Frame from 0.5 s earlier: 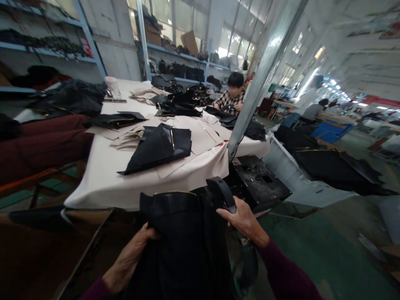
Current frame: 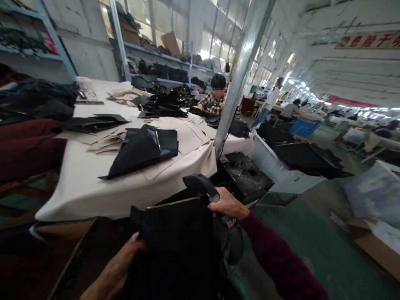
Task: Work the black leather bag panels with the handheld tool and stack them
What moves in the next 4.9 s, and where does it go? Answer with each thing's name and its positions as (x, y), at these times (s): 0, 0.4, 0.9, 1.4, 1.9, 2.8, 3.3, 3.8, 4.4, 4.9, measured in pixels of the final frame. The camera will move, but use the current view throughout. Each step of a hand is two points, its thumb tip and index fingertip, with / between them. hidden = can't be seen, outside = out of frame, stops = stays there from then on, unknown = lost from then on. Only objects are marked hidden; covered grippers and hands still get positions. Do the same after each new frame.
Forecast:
dark gray handheld tool: (211, 195) (209, 200) (210, 191) (217, 218) (210, 218) (240, 199) (256, 210) (254, 215) (229, 224) (219, 247)
black leather bag panel with gold zipper: (175, 250) (187, 257) (185, 258) (172, 246) (182, 217) (174, 190) (164, 190) (173, 227) (174, 225) (169, 229)
left hand: (151, 244)/(154, 229) (171, 229)/(174, 205) (198, 218)/(204, 215) (175, 202)/(175, 205) (180, 203)/(183, 208) (155, 166)/(163, 166) (154, 170)/(156, 167) (161, 212)/(170, 208) (164, 220)/(176, 214) (166, 215)/(174, 211)
right hand: (210, 208)/(210, 202) (208, 216)/(207, 210) (210, 209)/(210, 202) (221, 236)/(219, 233) (213, 232)/(210, 224) (245, 222)/(239, 213) (253, 235)/(248, 225) (252, 240)/(248, 233) (240, 249)/(235, 243) (236, 271)/(224, 252)

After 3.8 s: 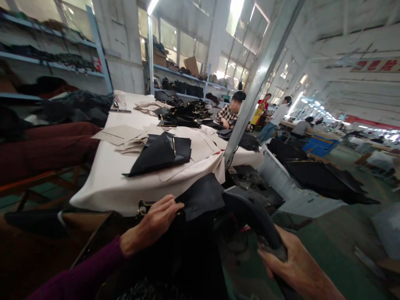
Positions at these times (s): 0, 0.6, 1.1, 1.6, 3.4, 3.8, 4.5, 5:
dark gray handheld tool: (262, 223) (238, 231) (226, 253) (215, 252) (195, 175) (165, 159) (181, 153) (169, 154)
black leather bag panel with gold zipper: (184, 225) (184, 222) (179, 224) (179, 228) (143, 144) (133, 139) (139, 146) (138, 143)
left hand: (175, 210)/(184, 208) (176, 218)/(187, 215) (178, 214)/(185, 212) (180, 214)/(186, 212) (147, 170)/(156, 169) (132, 161)/(135, 153) (123, 154)/(107, 146) (122, 152)/(110, 145)
right hand: (260, 247)/(256, 240) (247, 256)/(242, 250) (242, 279)/(231, 259) (233, 281)/(223, 266) (196, 189)/(194, 185) (166, 169)/(167, 168) (178, 164)/(182, 164) (168, 162)/(170, 162)

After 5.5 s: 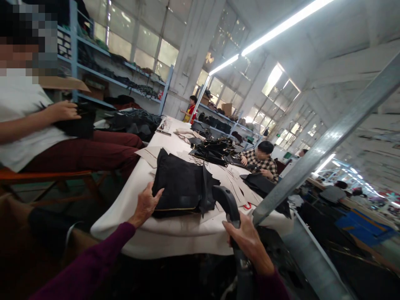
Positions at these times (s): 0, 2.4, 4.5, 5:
dark gray handheld tool: (230, 207) hidden (223, 230) (221, 226)
black leather bag panel with gold zipper: (181, 185) (177, 150) stops
black leather bag panel with gold zipper: hidden (199, 206) (168, 208) (171, 209)
left hand: (163, 188)/(158, 184) (199, 182)/(197, 182) (146, 181)/(144, 172) (165, 172)/(165, 175)

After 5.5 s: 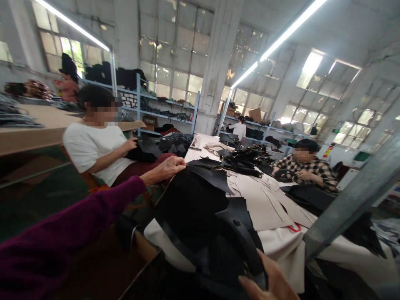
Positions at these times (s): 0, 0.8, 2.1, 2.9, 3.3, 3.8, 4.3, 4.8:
dark gray handheld tool: (244, 240) (188, 223) outside (256, 261) (257, 255) (240, 233) (240, 236) (238, 233)
black leather bag panel with gold zipper: (194, 200) (151, 269) (215, 194) (211, 198) (211, 198) (211, 198) (212, 198) (214, 200)
black leather bag panel with gold zipper: hidden hidden (232, 259) (222, 252) (224, 254) (217, 257) (224, 256) (224, 256)
left hand: (185, 168)/(184, 172) (156, 207)/(152, 211) (210, 226)/(211, 228) (213, 208)/(216, 220) (218, 226)/(212, 225) (218, 235)/(214, 242) (192, 196)/(187, 201) (199, 199)/(194, 199)
right hand: (241, 273)/(241, 265) (177, 252)/(185, 245) outside (254, 292)/(260, 293) (254, 286)/(261, 287) (236, 247)/(241, 249) (236, 257)/(243, 259) (235, 255)/(242, 257)

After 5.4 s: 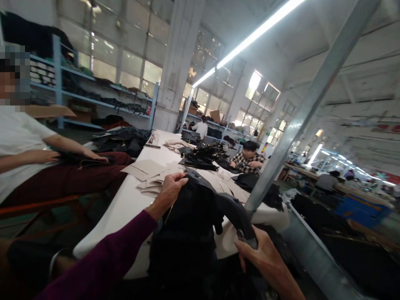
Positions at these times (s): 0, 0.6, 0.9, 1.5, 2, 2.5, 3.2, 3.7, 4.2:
dark gray handheld tool: (239, 218) outside outside outside outside outside outside outside outside
black leather bag panel with gold zipper: (191, 208) outside outside outside outside outside outside outside outside
left hand: (191, 180)/(190, 179) (273, 277)/(266, 265) (259, 299)/(255, 289) outside outside outside outside outside (229, 280)/(224, 296)

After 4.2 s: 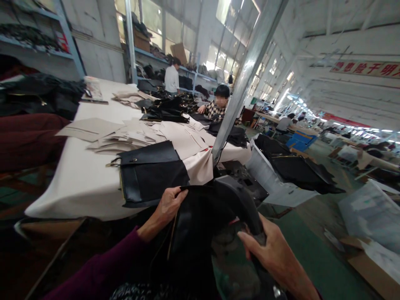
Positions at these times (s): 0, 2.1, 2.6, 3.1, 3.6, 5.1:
dark gray handheld tool: (245, 208) hidden hidden (188, 181) (196, 170) (218, 215)
black leather bag panel with gold zipper: (191, 233) (76, 91) stops
black leather bag panel with gold zipper: (152, 172) (153, 173) (156, 179) (159, 194) (168, 205) (196, 214)
left hand: (190, 190)/(188, 199) (115, 149)/(110, 156) (130, 157)/(123, 158) (148, 166)/(140, 168) (151, 176)/(142, 177) (182, 216)/(182, 209)

